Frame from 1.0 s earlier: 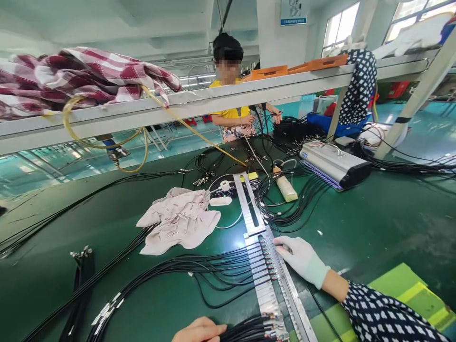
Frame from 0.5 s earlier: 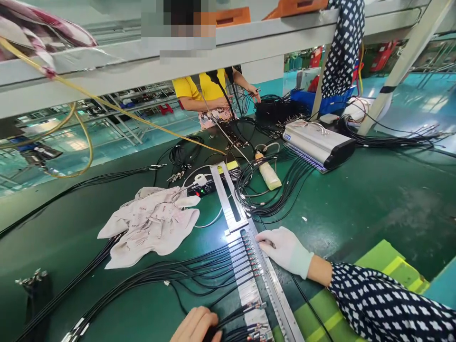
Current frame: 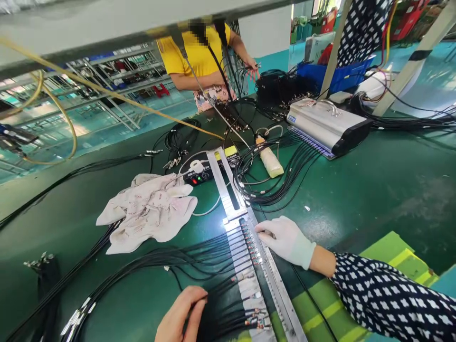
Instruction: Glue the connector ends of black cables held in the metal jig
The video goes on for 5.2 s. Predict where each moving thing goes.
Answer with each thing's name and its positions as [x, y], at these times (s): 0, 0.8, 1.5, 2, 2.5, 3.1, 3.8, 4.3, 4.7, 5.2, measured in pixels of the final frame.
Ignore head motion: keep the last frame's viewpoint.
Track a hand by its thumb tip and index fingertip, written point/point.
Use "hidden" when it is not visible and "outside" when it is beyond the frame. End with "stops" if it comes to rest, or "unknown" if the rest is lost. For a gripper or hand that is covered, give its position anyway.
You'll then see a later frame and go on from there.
black cable with connector ends: [182, 290] [182, 290] [191, 288] [191, 285] [192, 291] stops
black cable with connector ends: hidden hidden hidden hidden hidden hidden hidden [181, 320] [185, 316] [190, 311]
right hand: [261, 231]/[256, 231] [266, 236]/[260, 232] [265, 235]/[259, 232] [265, 234]/[259, 232] [267, 236]/[261, 234] [268, 240]/[262, 238] stops

